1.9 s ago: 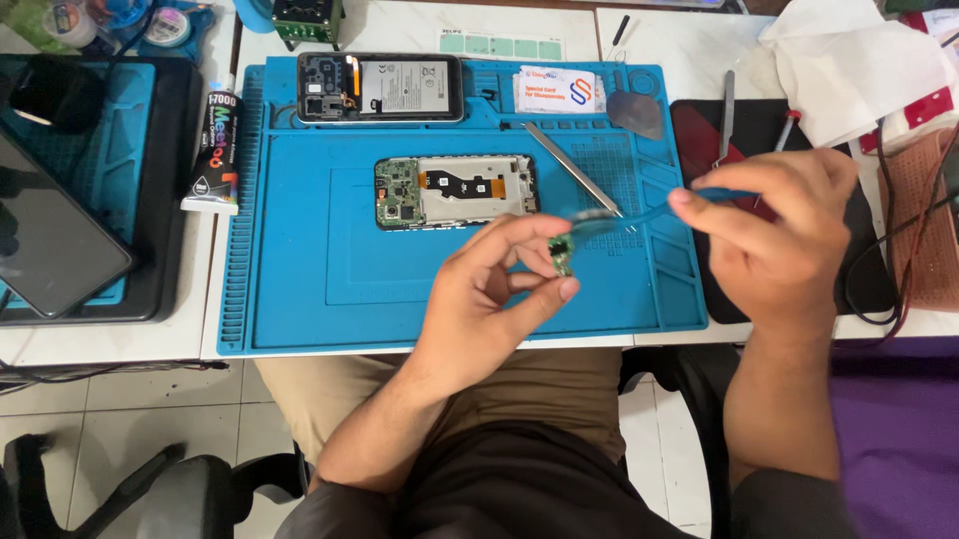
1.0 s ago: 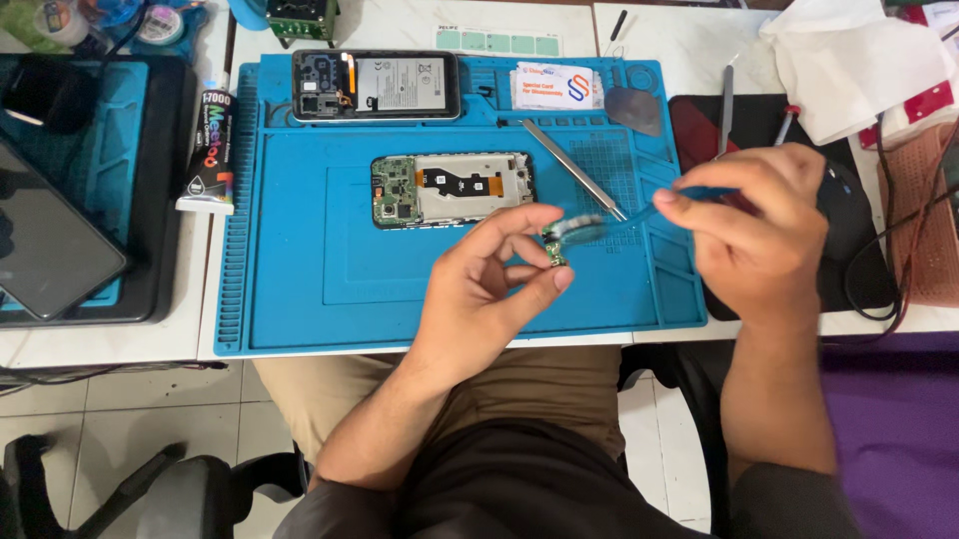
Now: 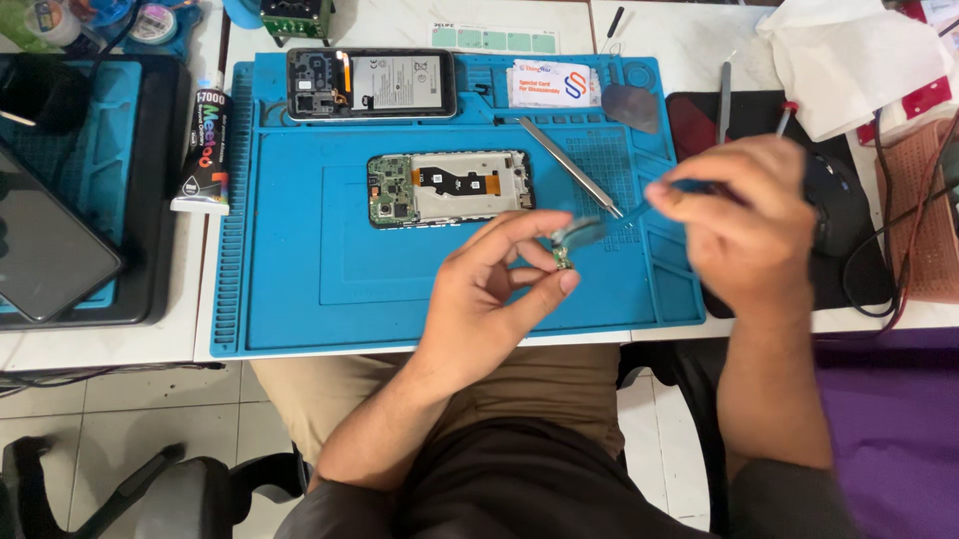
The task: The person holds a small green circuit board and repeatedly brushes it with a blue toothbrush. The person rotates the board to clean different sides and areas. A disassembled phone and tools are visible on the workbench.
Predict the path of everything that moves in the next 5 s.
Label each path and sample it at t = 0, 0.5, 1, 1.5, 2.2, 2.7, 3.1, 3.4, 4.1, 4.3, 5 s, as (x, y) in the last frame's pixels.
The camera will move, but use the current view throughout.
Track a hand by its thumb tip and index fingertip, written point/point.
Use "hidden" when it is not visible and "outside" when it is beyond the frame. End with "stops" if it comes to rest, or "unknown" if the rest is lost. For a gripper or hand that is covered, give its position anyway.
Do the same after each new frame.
blue toothbrush: (659, 199) (659, 197) (650, 204) (713, 180) (659, 199) (654, 196) (653, 204) (637, 208) (659, 195) (687, 165) (644, 209)
right hand: (663, 188)/(655, 201) (665, 187)/(654, 201) (673, 187)/(653, 200) (720, 173)/(705, 180) (662, 183)/(653, 197) (669, 183)/(651, 199) (668, 184)/(645, 199) (657, 187)/(647, 200) (654, 181)/(646, 194) (703, 170)/(689, 181) (659, 192)/(649, 204)

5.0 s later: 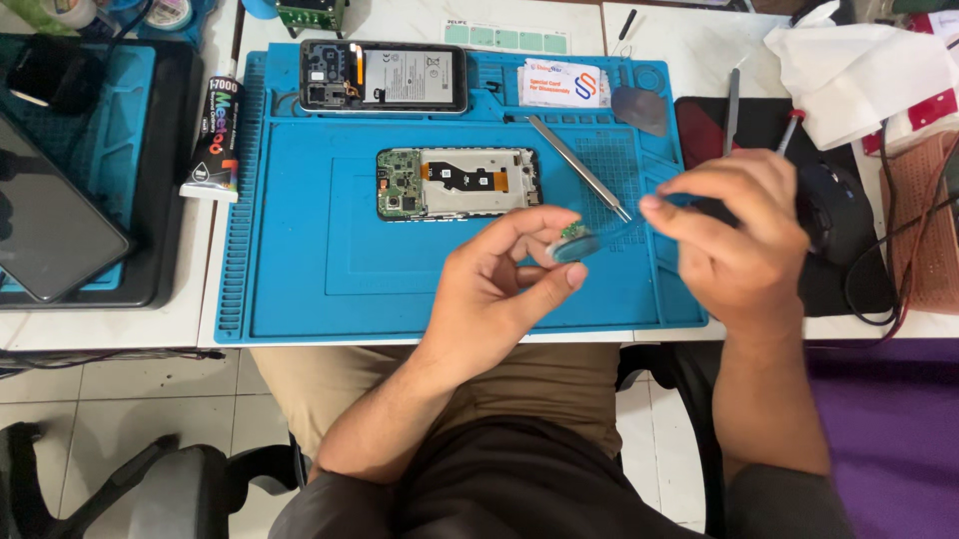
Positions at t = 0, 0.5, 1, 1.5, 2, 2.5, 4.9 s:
small green circuit board: (572, 237) (577, 236) (579, 249) (563, 244) (601, 248) (555, 216) (514, 207)
blue toothbrush: (656, 208) (659, 207) (659, 207) (748, 150) (647, 214) (662, 182) hidden
left hand: (573, 277)/(572, 217) (575, 277)/(575, 220) (578, 279)/(578, 223) (567, 277)/(567, 222) (600, 278)/(606, 219) (567, 258)/(563, 182) (535, 244)/(517, 166)
right hand: (671, 191)/(662, 203) (675, 190)/(663, 202) (674, 184)/(667, 198) (736, 160)/(738, 153) (624, 228)/(623, 197) (655, 203)/(658, 178) unknown

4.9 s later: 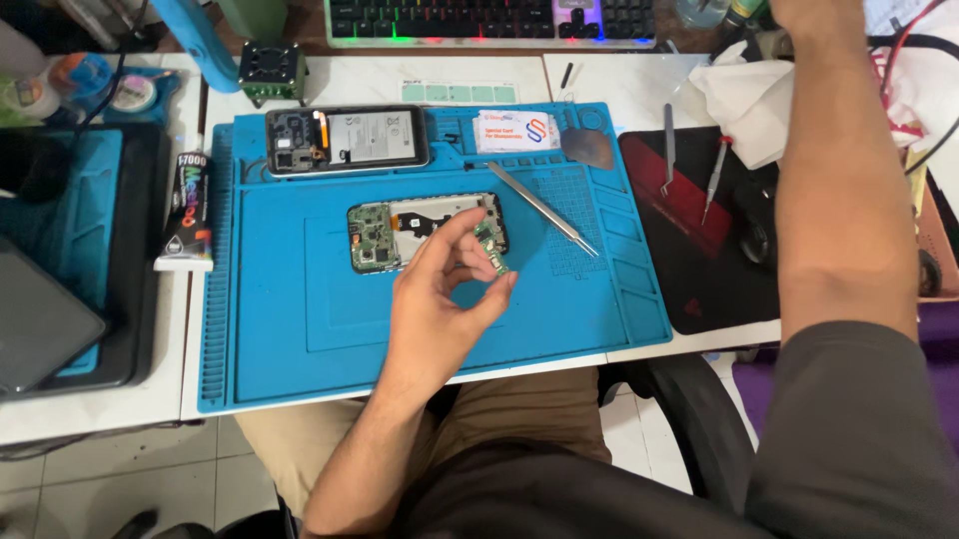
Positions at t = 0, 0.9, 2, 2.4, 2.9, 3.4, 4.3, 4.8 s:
small green circuit board: (489, 247) (533, 268) (547, 275) (546, 273) (542, 273) (543, 275) (549, 283) (552, 276)
blue toothbrush: hidden (614, 234) (611, 241) (619, 237) (624, 236) (629, 238) (655, 210) (622, 235)
left hand: (512, 279)/(487, 210) (549, 304)/(534, 233) (560, 307)/(546, 244) (560, 307)/(546, 242) (558, 309)/(541, 241) (561, 310)/(537, 242) (567, 313)/(548, 249) (568, 306)/(552, 243)

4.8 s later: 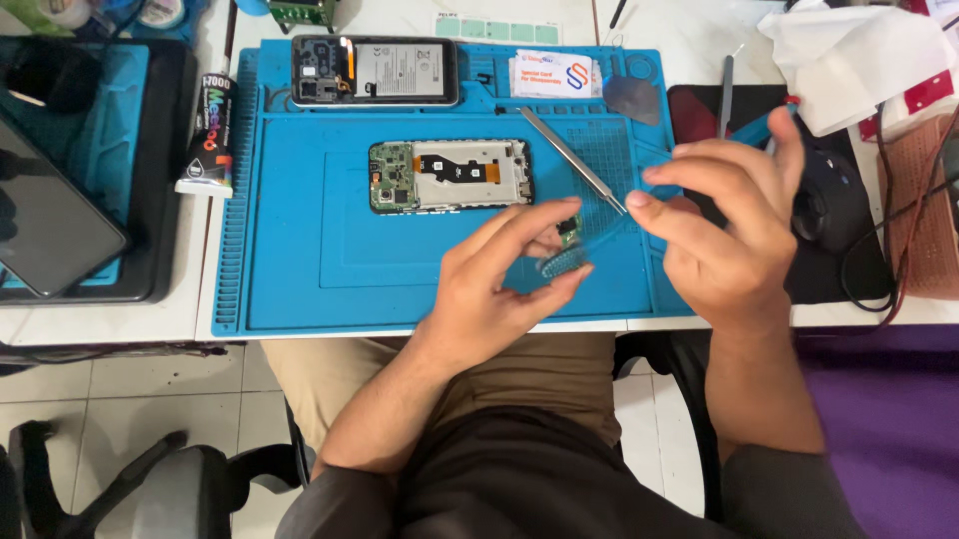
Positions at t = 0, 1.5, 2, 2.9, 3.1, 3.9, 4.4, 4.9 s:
blue toothbrush: (650, 201) (648, 215) (650, 213) (681, 195) (699, 180) (674, 196) (653, 207) (635, 187)
left hand: (582, 270)/(573, 198) (583, 283)/(578, 209) (585, 285)/(581, 212) (584, 284)/(577, 210) (584, 285)/(574, 208) (578, 282)/(568, 204) (578, 282)/(568, 206) (583, 274)/(602, 211)
right hand: (664, 189)/(662, 206) (670, 191)/(647, 210) (669, 190)/(650, 211) (666, 199)/(658, 214) (671, 183)/(653, 202) (665, 196)/(648, 212) (640, 201)/(639, 216) (609, 233)/(610, 189)

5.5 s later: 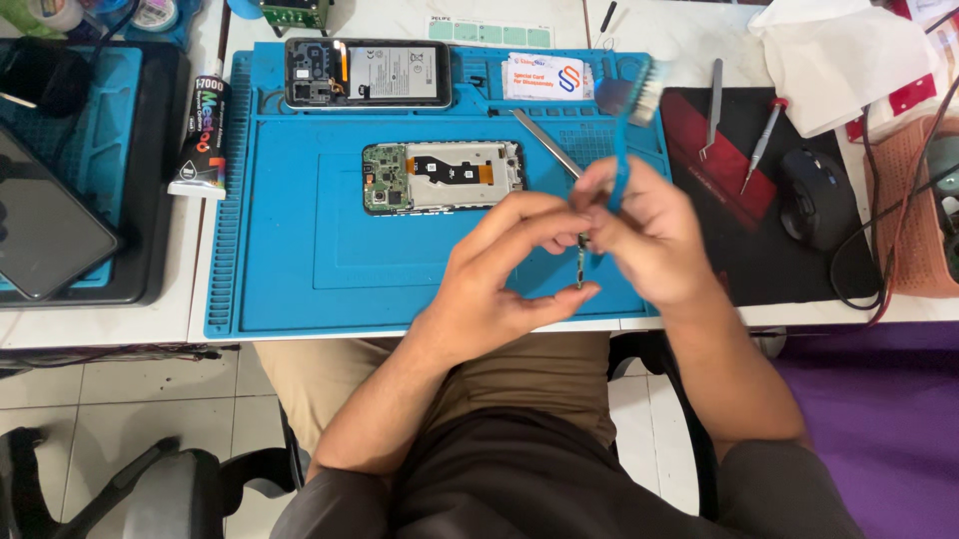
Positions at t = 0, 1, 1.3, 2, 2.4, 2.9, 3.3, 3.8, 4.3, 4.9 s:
small green circuit board: (581, 259) (544, 247) (541, 249) (543, 237) (524, 224) (520, 217) (518, 218) stops
blue toothbrush: (620, 172) (640, 256) (644, 241) (640, 256) (618, 250) (606, 250) (606, 253) (601, 260) stops
left hand: (592, 291)/(587, 219) (555, 290)/(549, 213) (553, 293)/(549, 214) (547, 283)/(544, 202) (527, 266)/(526, 194) (506, 264)/(510, 199) (506, 266)/(510, 200) (507, 263)/(507, 197) (501, 276)/(508, 208) (505, 278)/(506, 208)
right hand: (597, 215)/(586, 180) (649, 240)/(620, 228) (647, 245)/(619, 234) (639, 244)/(619, 227) (614, 267)/(594, 234) (600, 261)/(598, 255) (601, 261)/(600, 262) (600, 257)/(599, 255) (596, 265)/(596, 260) (594, 267)/(597, 265)

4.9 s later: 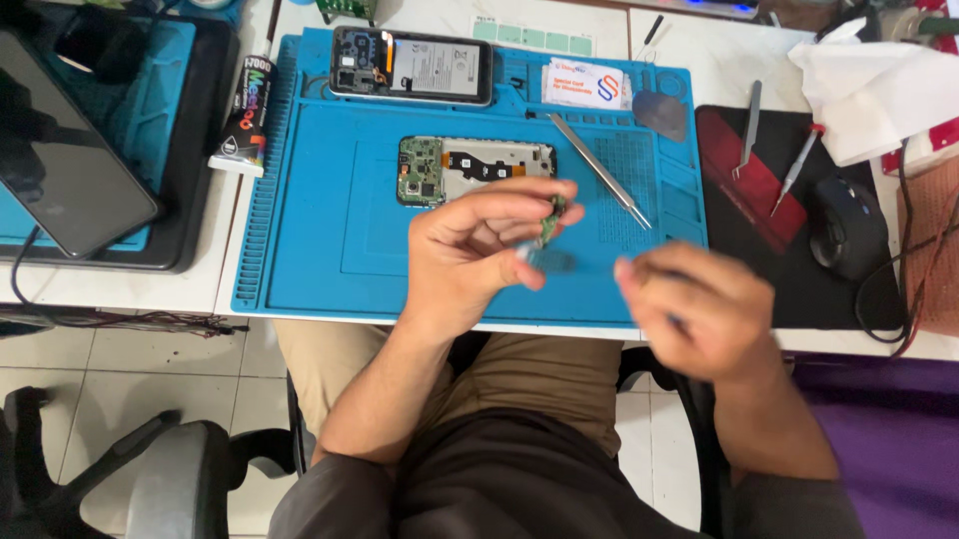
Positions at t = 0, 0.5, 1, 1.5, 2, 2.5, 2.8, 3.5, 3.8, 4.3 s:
small green circuit board: (550, 223) (547, 219) (551, 220) (607, 252) (590, 259) (565, 227) (547, 227) (551, 218) (556, 236) (562, 234)
blue toothbrush: (632, 271) (630, 266) (638, 262) (653, 227) (650, 241) (686, 195) (704, 237) (669, 233) (660, 243) (665, 234)
left hand: (536, 275)/(542, 207) (534, 273)/(539, 197) (544, 282)/(542, 202) (617, 278)/(616, 220) (589, 275)/(602, 230) (565, 273)/(577, 195) (540, 271)/(558, 202) (554, 254)/(565, 193) (543, 255)/(561, 210) (557, 267)/(567, 204)
right hand: (621, 272)/(626, 270) (624, 260)/(633, 263) (635, 272)/(641, 270) (625, 262)/(620, 238) (633, 223)/(637, 216) (646, 219)/(651, 169) (694, 229)/(695, 211) (676, 235)/(661, 216) (666, 241)/(656, 223) (673, 236)/(655, 220)

